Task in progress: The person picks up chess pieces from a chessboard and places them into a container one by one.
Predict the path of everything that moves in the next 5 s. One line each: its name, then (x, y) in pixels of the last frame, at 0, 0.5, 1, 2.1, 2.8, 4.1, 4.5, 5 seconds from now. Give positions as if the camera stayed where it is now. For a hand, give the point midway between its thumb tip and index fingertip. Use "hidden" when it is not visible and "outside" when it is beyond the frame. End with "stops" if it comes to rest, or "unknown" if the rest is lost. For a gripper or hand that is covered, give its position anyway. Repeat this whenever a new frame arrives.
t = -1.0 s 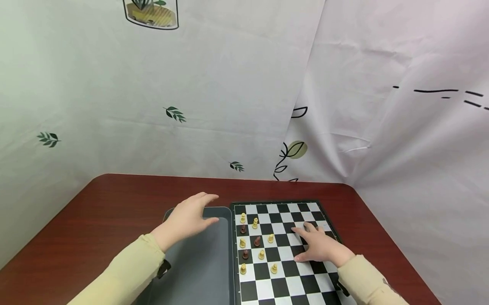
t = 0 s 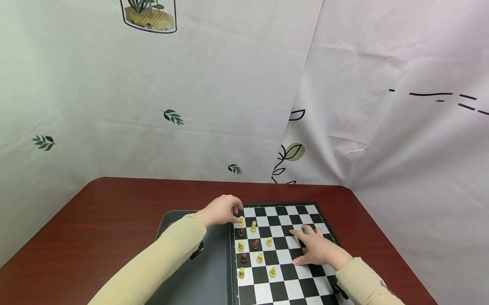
cream chess pawn: (241, 221) (241, 221) (242, 222) (241, 217) (238, 215) (218, 225) stops
left hand: (237, 218) (238, 223) (237, 221) (238, 218) (234, 215) (214, 226) (214, 229) (214, 230)

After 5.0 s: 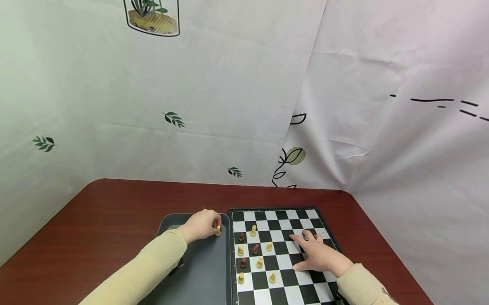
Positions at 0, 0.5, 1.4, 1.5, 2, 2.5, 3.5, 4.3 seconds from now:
left hand: (214, 234) (214, 233) (215, 224) (217, 224) (227, 223) (238, 230) (237, 238) (237, 238)

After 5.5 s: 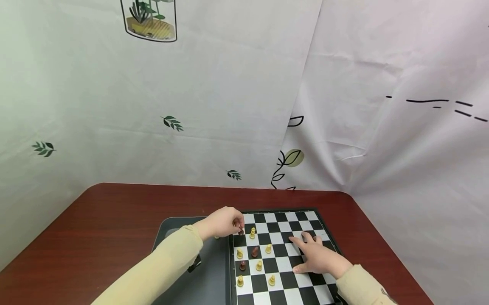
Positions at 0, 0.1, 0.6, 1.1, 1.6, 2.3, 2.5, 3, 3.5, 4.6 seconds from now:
dark brown chess pawn: (241, 231) (240, 231) (232, 229) (221, 235) (218, 246) stops
left hand: (236, 232) (235, 231) (227, 230) (215, 235) (212, 246) (212, 249) (212, 250) (213, 249) (214, 242) (226, 237)

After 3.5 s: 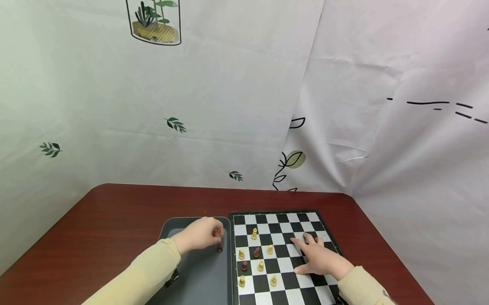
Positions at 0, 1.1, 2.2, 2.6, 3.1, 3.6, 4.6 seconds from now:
left hand: (216, 242) (228, 237) (240, 253) (239, 257) (239, 258) (239, 259) (240, 254)

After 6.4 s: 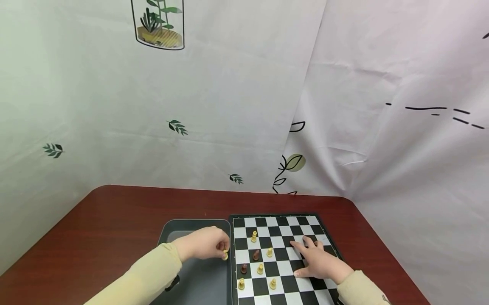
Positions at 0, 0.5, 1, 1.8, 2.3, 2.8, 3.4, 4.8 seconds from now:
left hand: (221, 260) (219, 266) (218, 266) (217, 262) (217, 258) (220, 255) (228, 255) (240, 268)

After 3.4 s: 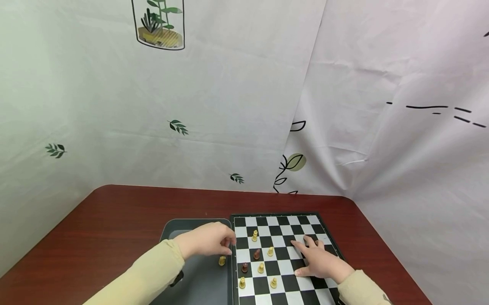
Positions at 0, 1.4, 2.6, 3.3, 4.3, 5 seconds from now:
dark brown chess pawn: (245, 268) (245, 268) (244, 264) (246, 260) (242, 251) (231, 255)
left hand: (229, 254) (241, 267) (242, 276) (245, 273) (241, 261) (228, 265)

